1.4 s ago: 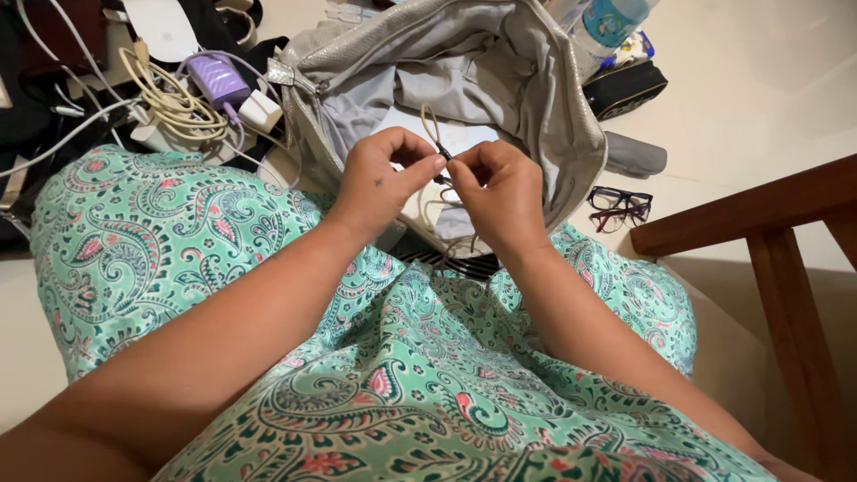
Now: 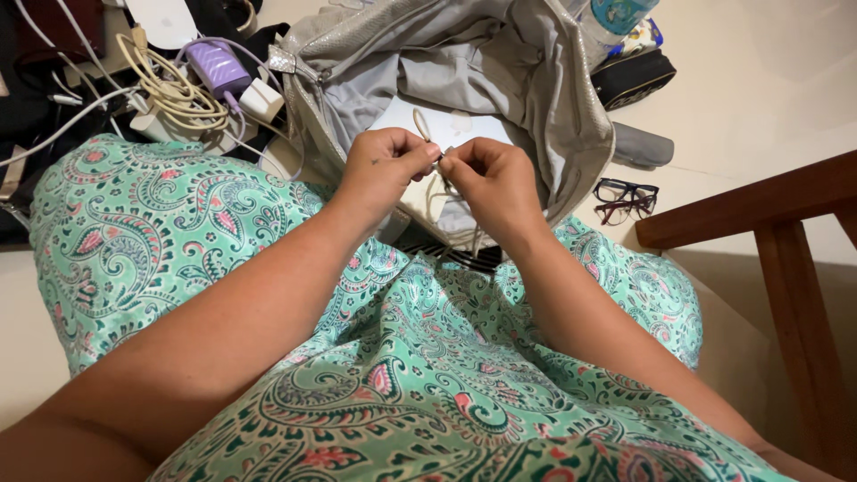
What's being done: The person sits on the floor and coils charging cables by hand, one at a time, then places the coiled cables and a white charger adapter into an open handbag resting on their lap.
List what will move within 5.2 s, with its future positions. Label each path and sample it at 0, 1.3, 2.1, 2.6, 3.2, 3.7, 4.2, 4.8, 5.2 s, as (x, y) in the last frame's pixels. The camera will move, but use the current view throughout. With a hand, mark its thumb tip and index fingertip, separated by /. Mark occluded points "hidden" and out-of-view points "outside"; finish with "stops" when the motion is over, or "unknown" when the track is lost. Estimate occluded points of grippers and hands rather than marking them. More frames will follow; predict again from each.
left hand: (436, 148)/(433, 157) (447, 169)/(437, 169) (447, 172)/(444, 155) (445, 165)/(440, 156) (439, 156)/(428, 160) (435, 142)/(427, 165) (425, 129)/(426, 164) (419, 130)/(418, 166) (436, 152)/(423, 179)
right hand: (445, 162)/(448, 172) (458, 156)/(456, 161) (461, 154)/(463, 171) (454, 154)/(453, 167) (452, 154)/(444, 154) (447, 159)/(448, 158) (444, 157)/(442, 147) (448, 174)/(436, 165) (438, 166)/(441, 175)

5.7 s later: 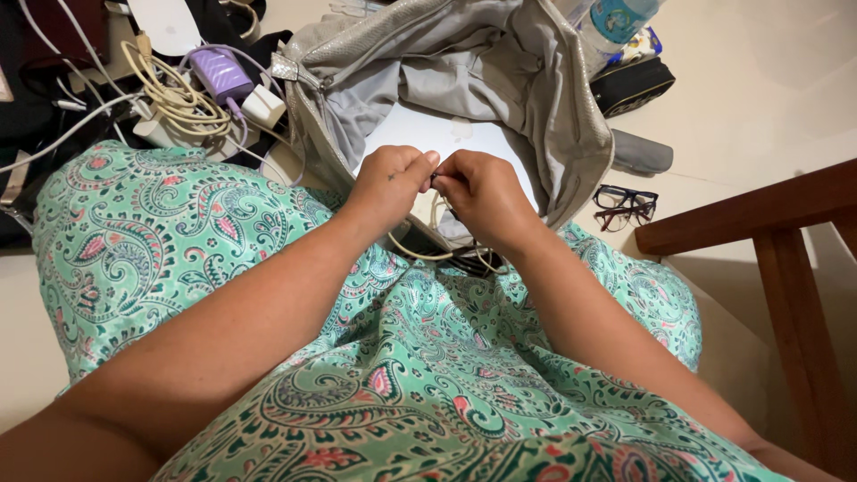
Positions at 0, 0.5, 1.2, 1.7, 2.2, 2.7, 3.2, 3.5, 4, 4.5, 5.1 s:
white laptop charger with taped cable: (427, 210) (425, 212) (427, 212) (428, 211) (431, 211) (422, 209) (422, 211) (435, 211) (434, 214) (414, 197) (427, 186)
left hand: (435, 159)/(424, 187) (437, 156)/(424, 188) (440, 154)/(428, 183) (428, 150)/(417, 183) (425, 152)/(411, 181) (438, 166)/(427, 189) (423, 151)/(421, 188) (415, 147)/(403, 157) (430, 152)/(412, 178) (440, 136)/(461, 137) (414, 98)/(397, 135)
right hand: (437, 186)/(444, 184) (438, 187)/(445, 171) (448, 179)/(446, 187) (440, 179)/(437, 175) (434, 179)/(436, 175) (443, 179)/(446, 178) (443, 178)/(445, 186) (511, 182)/(505, 187) (608, 168)/(588, 194) (589, 182)/(575, 185) (516, 126)/(534, 115)

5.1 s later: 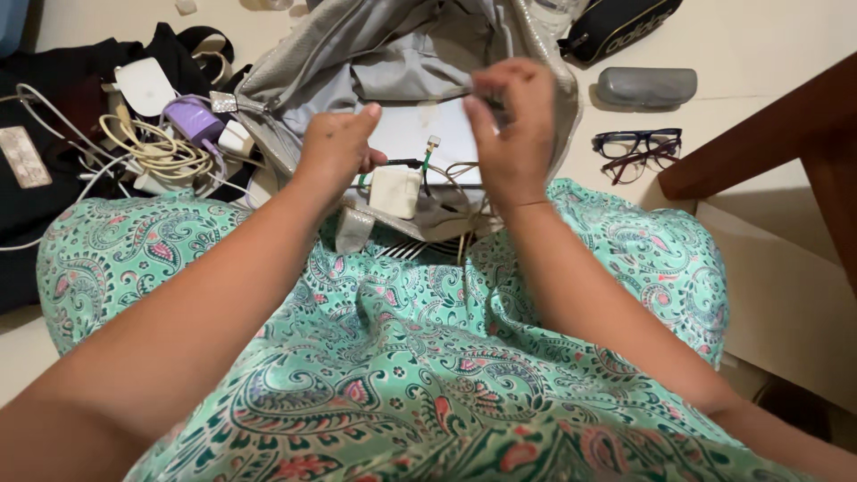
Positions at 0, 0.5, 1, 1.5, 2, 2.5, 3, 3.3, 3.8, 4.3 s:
white laptop charger with taped cable: (395, 191) (395, 192) (399, 206) (348, 181) (394, 222) (389, 228) (403, 238) (407, 234) (391, 231) (373, 229)
left hand: (374, 109)/(368, 148) (390, 165)/(383, 155) (391, 170)/(385, 168) (352, 113)/(357, 126) (380, 117)/(387, 135) (387, 123)/(397, 146) (394, 129)/(404, 151) (388, 124)/(399, 145) (397, 141)/(398, 156) (392, 146)/(397, 163)
right hand: (469, 110)/(483, 93) (481, 102)/(476, 108) (420, 214)/(420, 221) (543, 120)/(525, 125) (468, 112)/(453, 125) (473, 103)/(469, 142) (425, 130)/(420, 139) (420, 135)/(418, 142) (416, 148)/(417, 158) (432, 146)/(423, 120)

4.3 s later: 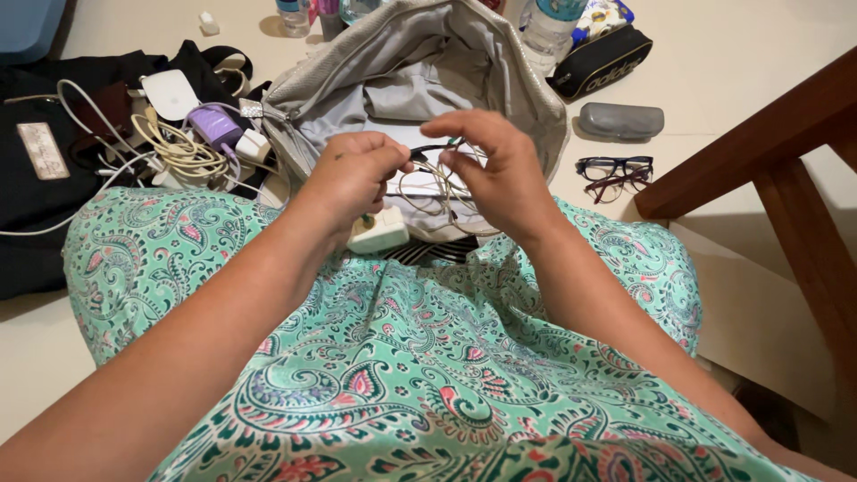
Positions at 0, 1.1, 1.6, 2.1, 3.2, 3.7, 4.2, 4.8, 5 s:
white laptop charger with taped cable: (379, 232) (400, 208) (393, 232) (387, 224) (400, 241) (387, 237) (387, 239) (381, 240) (377, 245)
left hand: (402, 153)/(405, 170) (424, 174)/(410, 182) (414, 165)/(412, 180) (414, 167)/(399, 176) (414, 157)/(425, 179) (406, 154)/(402, 179) (417, 168)/(403, 189) (412, 184)/(404, 188) (404, 190)/(396, 201)
right hand: (442, 156)/(436, 130) (431, 168)/(433, 166) (431, 161)/(430, 163) (435, 158)/(428, 178) (445, 131)/(446, 187) (419, 172)/(422, 163) (414, 169)/(423, 186) (416, 182)/(426, 187) (415, 190)/(420, 192)

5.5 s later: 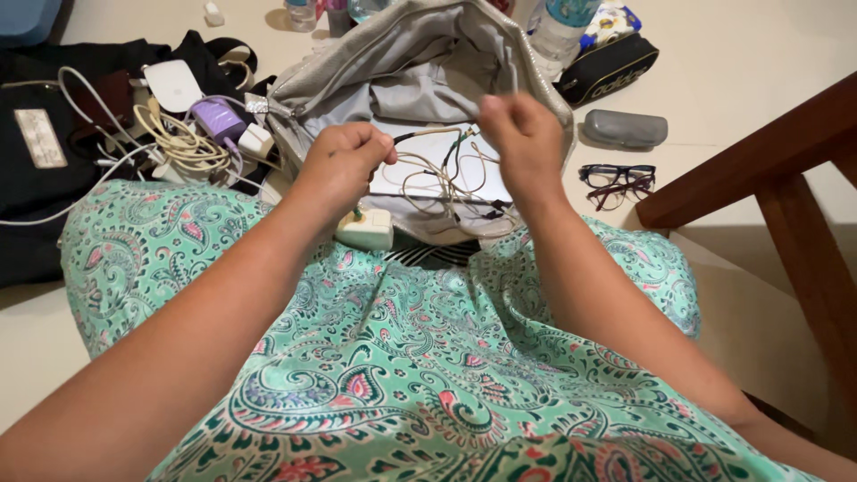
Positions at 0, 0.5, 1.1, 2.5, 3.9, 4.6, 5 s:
white laptop charger with taped cable: (364, 228) (413, 158) (389, 118) (390, 119) (421, 145) (417, 149) (384, 133)
left hand: (389, 141)/(394, 162) (420, 188)/(427, 133) (370, 82)/(392, 96) (373, 80)/(402, 93) (442, 138)/(419, 114) (424, 135)/(413, 110) (383, 111)/(361, 91)
right hand: (487, 101)/(482, 118) (468, 33)/(462, 52) (469, 109)/(456, 102) (443, 105)/(430, 103) (436, 79)/(430, 82) (427, 124)/(420, 116) (417, 165)/(407, 170)

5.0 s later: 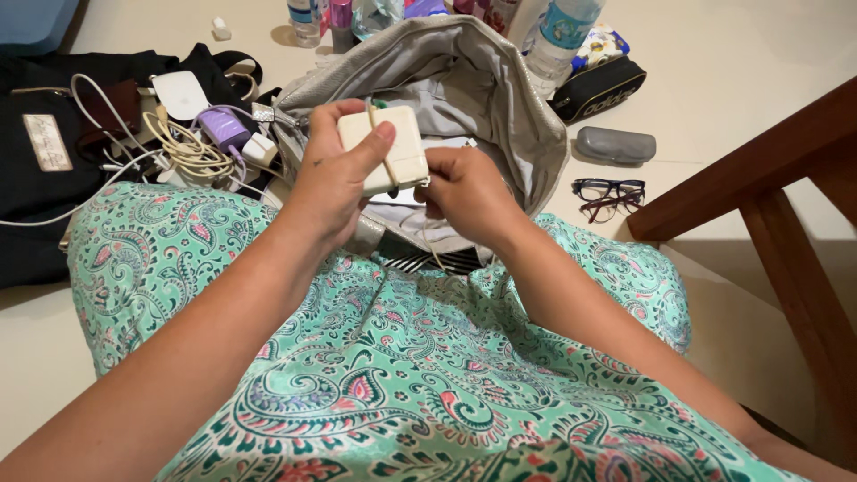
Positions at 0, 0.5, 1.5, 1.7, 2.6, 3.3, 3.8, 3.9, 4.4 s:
white laptop charger with taped cable: (384, 149) (353, 132) (358, 126) (354, 129) (410, 175) (421, 201) (405, 172) (399, 165) (392, 157)
left hand: (384, 128)/(362, 108) (347, 102)/(324, 85) (350, 99)/(336, 82) (342, 102)/(338, 83) (407, 140)/(408, 131) (429, 197)/(426, 162) (404, 165)/(407, 131) (400, 156)/(397, 121) (392, 147)/(379, 120)
right hand: (416, 180)/(406, 185) (387, 223)/(379, 226) (396, 204)/(394, 204) (404, 193)/(403, 193) (418, 148)/(424, 134) (427, 146)/(434, 143) (438, 136)/(429, 140) (430, 145)/(420, 151) (414, 174)/(401, 176)

